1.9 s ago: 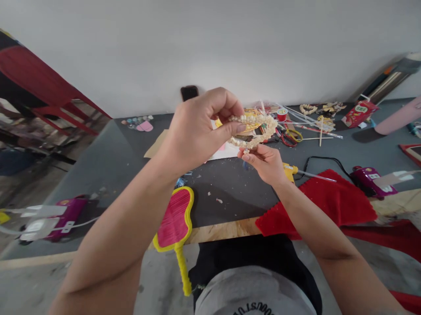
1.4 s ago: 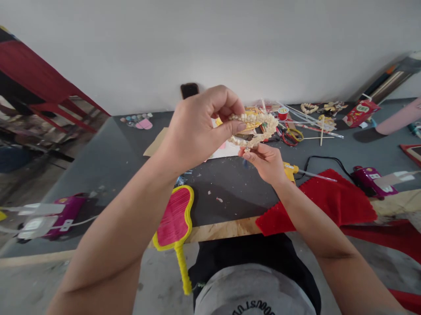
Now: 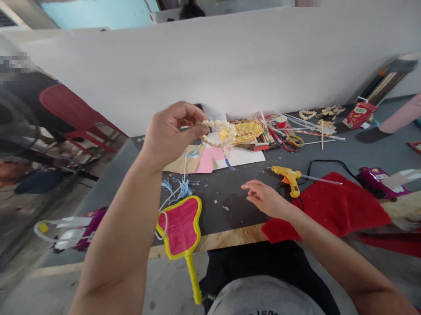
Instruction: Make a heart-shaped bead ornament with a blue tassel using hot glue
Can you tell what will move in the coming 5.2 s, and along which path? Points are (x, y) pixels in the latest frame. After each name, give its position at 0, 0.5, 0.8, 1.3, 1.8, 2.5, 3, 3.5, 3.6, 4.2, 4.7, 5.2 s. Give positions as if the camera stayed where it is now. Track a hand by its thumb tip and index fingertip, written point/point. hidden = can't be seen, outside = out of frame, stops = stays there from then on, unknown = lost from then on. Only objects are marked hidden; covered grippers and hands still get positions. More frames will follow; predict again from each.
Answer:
heart-shaped bead ornament with blue tassel: (219, 138) (228, 147) (230, 150) (227, 158) (233, 143) (247, 141) (243, 141) (239, 150) (239, 151) (232, 164) (236, 179) (237, 184)
left hand: (211, 130)/(204, 122) (223, 138)/(216, 131) (226, 142)/(221, 134) (233, 149)/(232, 140) (212, 127)/(236, 134) (251, 164)/(259, 153) (230, 150)/(234, 138) (237, 154)/(232, 142) (238, 154)/(232, 146) (228, 160)/(224, 157) (235, 176)/(230, 174) (232, 179)/(228, 180)
right hand: (249, 197)/(241, 190) (257, 146)/(249, 135) (242, 143)/(223, 129) (225, 149)/(227, 149) (245, 97)/(247, 107) (249, 133)/(247, 128) (244, 130)/(244, 129) (237, 145)/(236, 142) (237, 147)/(237, 144) (242, 199)/(233, 176) (248, 214)/(242, 209) (247, 220)/(241, 218)

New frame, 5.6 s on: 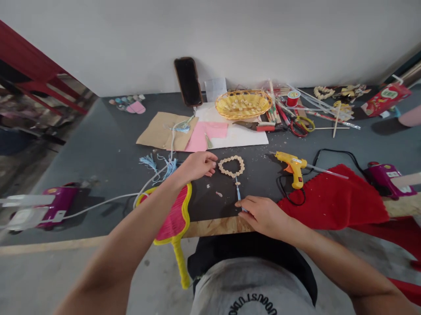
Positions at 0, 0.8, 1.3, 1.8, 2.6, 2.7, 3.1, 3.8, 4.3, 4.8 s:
heart-shaped bead ornament with blue tassel: (232, 170) (234, 170) (235, 169) (235, 169) (231, 159) (231, 159) (228, 159) (225, 157) stops
left hand: (219, 167)/(219, 163) (223, 174)/(227, 169) (230, 172)/(231, 171) (231, 171)/(231, 170) (226, 168)/(228, 165) (225, 168)/(228, 165) (224, 167)/(226, 164) (221, 165)/(223, 163) stops
right hand: (242, 213)/(235, 209) (243, 209)/(240, 204) (239, 180)/(243, 182) (242, 176)/(240, 177) (234, 171)/(236, 177) (237, 171)/(236, 176) (238, 174)/(236, 177) (232, 170)/(233, 169) (233, 173)/(233, 172) (235, 173)/(233, 172)

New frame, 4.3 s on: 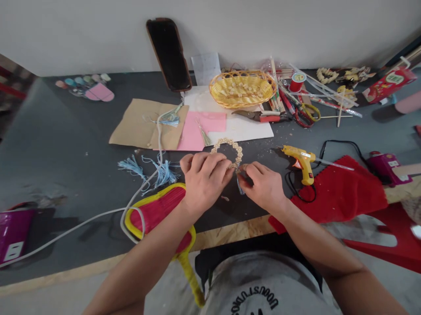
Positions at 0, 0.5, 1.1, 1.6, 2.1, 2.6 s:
right hand: (241, 174)/(241, 173) (244, 175)/(241, 173) (248, 173)/(244, 169) (236, 179)/(237, 175) (242, 197)/(243, 200) (246, 213)/(248, 216)

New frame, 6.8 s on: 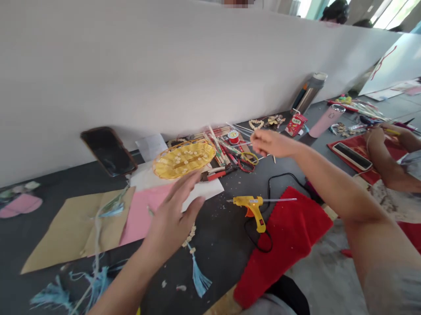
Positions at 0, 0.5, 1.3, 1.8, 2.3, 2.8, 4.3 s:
thin red thread: (250, 141) (211, 202) (217, 194) (212, 206) (197, 198) hidden (224, 115)
yellow woven basket: (184, 158) (184, 158) (184, 158) (184, 158) (184, 158) (184, 158) (174, 159)
left hand: (203, 199)/(202, 177) (209, 203)/(207, 220) (222, 198)/(221, 204) (217, 213)/(216, 214) (185, 207)/(182, 216) (190, 177)/(190, 171) (185, 173)/(187, 172)
right hand: (251, 145)/(254, 148) (215, 204)/(219, 206) (215, 182)/(217, 179) (208, 191)/(211, 186) (208, 189)/(213, 191) (236, 165)/(237, 164) (225, 114)/(228, 116)

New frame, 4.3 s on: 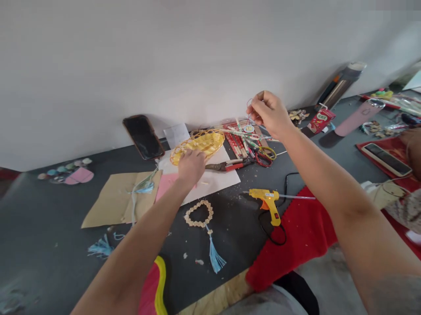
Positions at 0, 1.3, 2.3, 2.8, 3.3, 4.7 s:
scissors with red and yellow handles: (262, 155) (262, 155) (263, 155) (287, 159) (257, 191) (252, 170)
thin red thread: (250, 105) (268, 184) (221, 172) (213, 176) (214, 171) (234, 163)
left hand: (206, 161)/(207, 160) (230, 179)/(227, 180) (222, 169)/(218, 170) (221, 155)/(217, 157) (222, 154)/(219, 155) (244, 160)/(237, 165)
right hand: (250, 104)/(254, 106) (322, 200)/(316, 200) (267, 158)/(262, 145) (288, 164)/(282, 153) (251, 182)/(244, 182) (246, 161)/(245, 169)

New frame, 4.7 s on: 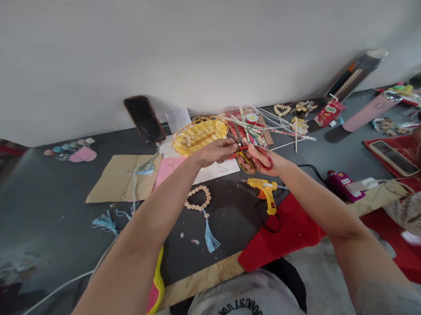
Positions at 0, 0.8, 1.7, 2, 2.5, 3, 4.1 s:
scissors with red and yellow handles: (251, 156) (251, 152) (252, 149) (252, 150) (264, 135) (276, 156) (258, 207)
thin red thread: (234, 149) (234, 144) (235, 141) (236, 140) (233, 148) (198, 115) (191, 197)
left hand: (243, 147)/(237, 152) (238, 140)/(237, 147) (231, 147)/(236, 150) (231, 148)/(236, 151) (231, 151)/(235, 154) (203, 118)/(214, 121) (183, 195)/(194, 183)
right hand: (245, 146)/(244, 156) (249, 135)/(240, 150) (248, 131)/(242, 151) (246, 133)/(242, 151) (255, 122)/(248, 136) (276, 157)/(275, 152) (196, 212)/(204, 210)

